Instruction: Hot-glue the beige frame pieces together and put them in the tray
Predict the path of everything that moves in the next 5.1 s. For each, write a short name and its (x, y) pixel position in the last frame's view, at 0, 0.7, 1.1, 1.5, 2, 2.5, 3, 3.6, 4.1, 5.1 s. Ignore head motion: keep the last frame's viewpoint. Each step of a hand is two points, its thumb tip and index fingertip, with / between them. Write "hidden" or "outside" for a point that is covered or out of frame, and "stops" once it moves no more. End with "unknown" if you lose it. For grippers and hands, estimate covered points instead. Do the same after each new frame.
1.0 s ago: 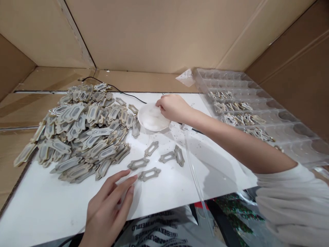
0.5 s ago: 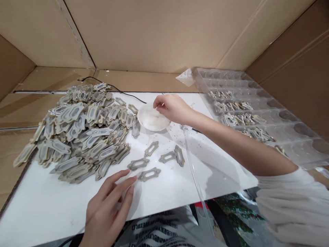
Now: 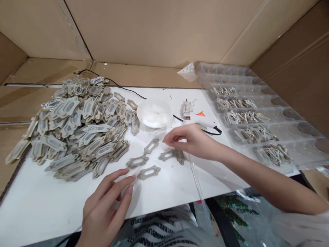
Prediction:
small translucent insert: (166, 145) (167, 155) stops
small translucent insert: hidden hidden hidden hidden hidden hidden (156, 106) (147, 158) (152, 152) (160, 114)
left hand: (128, 187)/(134, 180) (126, 188)/(133, 182) (126, 188)/(133, 181) (127, 188)/(133, 182) (126, 188)/(133, 182) (127, 188)/(133, 182) (127, 188)/(132, 181) (141, 163)/(144, 165) (139, 169)/(141, 170) (137, 185)/(138, 189)
right hand: (168, 144)/(163, 146) (173, 152)/(167, 158) (173, 153)/(167, 159) (170, 152)/(164, 156) (171, 147)/(162, 144) (157, 116)/(153, 114) (158, 106)/(154, 108) (149, 158)/(146, 158) (155, 150)/(151, 150) (166, 113)/(166, 117)

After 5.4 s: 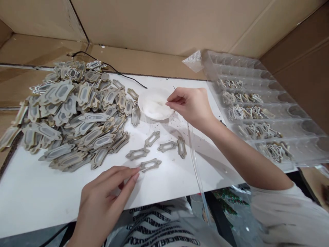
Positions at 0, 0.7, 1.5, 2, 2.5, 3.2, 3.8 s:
small translucent insert: (163, 104) (162, 110) (151, 140) stops
left hand: (136, 177)/(138, 175) (139, 168)/(140, 172) (139, 168)/(139, 171) (140, 167)/(140, 171) (144, 166)/(143, 175) (147, 164)/(143, 174) (146, 169)/(143, 172)
right hand: (169, 104)/(168, 107) (165, 112)/(165, 114) (156, 137)/(153, 141) (158, 138)/(153, 141) (162, 143)/(151, 135) (168, 166)/(163, 165) (169, 169)/(162, 166)

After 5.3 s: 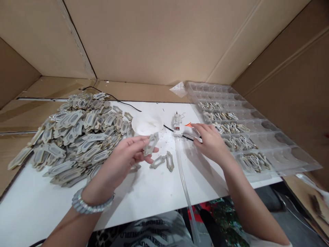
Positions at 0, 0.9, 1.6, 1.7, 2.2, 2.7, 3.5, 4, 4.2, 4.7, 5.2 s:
white hot glue gun: (181, 128) (229, 105) (189, 145) (182, 152) (175, 160) (174, 160) (175, 161) (175, 159) (174, 154) (183, 143) (189, 141)
beige frame piece: (151, 144) (132, 130) (135, 136) (135, 136) (133, 135) (135, 137) (135, 137) (135, 138) (135, 138) (127, 134) (120, 131)
left hand: (152, 141)/(152, 144) (135, 133)/(128, 127) (141, 135)/(133, 132) (140, 135)/(134, 132) (136, 136)/(134, 132) (139, 137)/(138, 135) (139, 137)/(139, 135) (137, 138)/(137, 136) (137, 140)/(136, 136) (121, 129)/(130, 124) (115, 126)/(125, 119)
right hand: (196, 137)/(189, 126) (210, 114)/(210, 110) unknown

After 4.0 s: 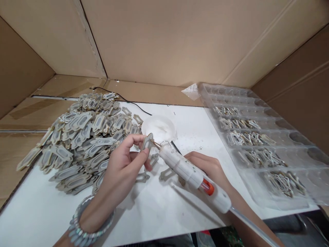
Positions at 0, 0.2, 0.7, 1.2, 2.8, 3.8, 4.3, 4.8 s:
white hot glue gun: (191, 174) (190, 168) (202, 156) (208, 154) hidden (197, 171) stops
beige frame piece: (147, 146) (146, 147) (138, 140) (131, 137) (139, 142) (147, 149) stops
left hand: (150, 147)/(149, 143) (149, 149)/(147, 144) (132, 135)/(141, 129) (126, 131)/(136, 124) (145, 145)/(134, 129) (144, 155)/(144, 147) stops
right hand: (184, 172)/(183, 178) (191, 169)/(186, 171) (194, 157)/(201, 166) (197, 156)/(202, 163) unknown

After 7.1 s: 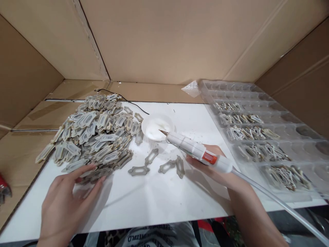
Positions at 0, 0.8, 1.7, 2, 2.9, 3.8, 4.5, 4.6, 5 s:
white hot glue gun: (196, 150) (205, 156) (190, 169) (189, 168) (187, 168) (190, 154) (216, 130) (218, 129) (222, 127)
beige frame piece: (139, 171) (144, 137) (145, 137) (145, 137) (146, 137) (146, 138) (184, 152) (185, 152) (196, 158)
left hand: (103, 173)/(97, 166) (144, 141)/(146, 133) (142, 143)/(146, 147) (142, 143)/(145, 146) (143, 144)/(147, 148) (142, 146)/(148, 149) (187, 155)/(169, 151) (192, 155)/(169, 149) (191, 151)/(200, 155)
right hand: (186, 159)/(193, 169) (187, 159)/(198, 167) (184, 167)/(182, 173) (185, 169)/(182, 173) (184, 168)/(182, 172) (184, 163)/(191, 171) (194, 151)/(195, 141) (196, 150)/(197, 141) (208, 154)/(200, 141)

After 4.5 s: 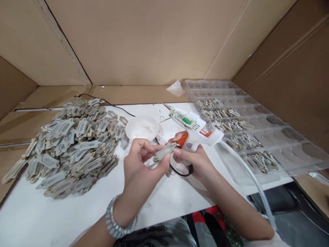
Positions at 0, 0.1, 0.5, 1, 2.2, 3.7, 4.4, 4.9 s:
white hot glue gun: (192, 128) (194, 127) (196, 125) (200, 122) (192, 137) (173, 161) (174, 156) hidden
beige frame piece: (164, 152) (165, 152) (174, 157) (151, 152) (129, 129) (129, 135) (128, 135) (112, 143)
left hand: (169, 155)/(151, 153) (173, 154)/(151, 151) (169, 151)/(180, 154) (166, 160)/(157, 146) (127, 138)/(132, 139) (129, 144)/(134, 145) (127, 143)/(128, 143) (116, 143)/(114, 143)
right hand: (173, 150)/(176, 141) (175, 149)/(177, 140) (184, 152)/(180, 140) (182, 144)/(182, 137) (173, 149)/(174, 150) (162, 163)/(168, 169) (162, 162)/(172, 168) unknown

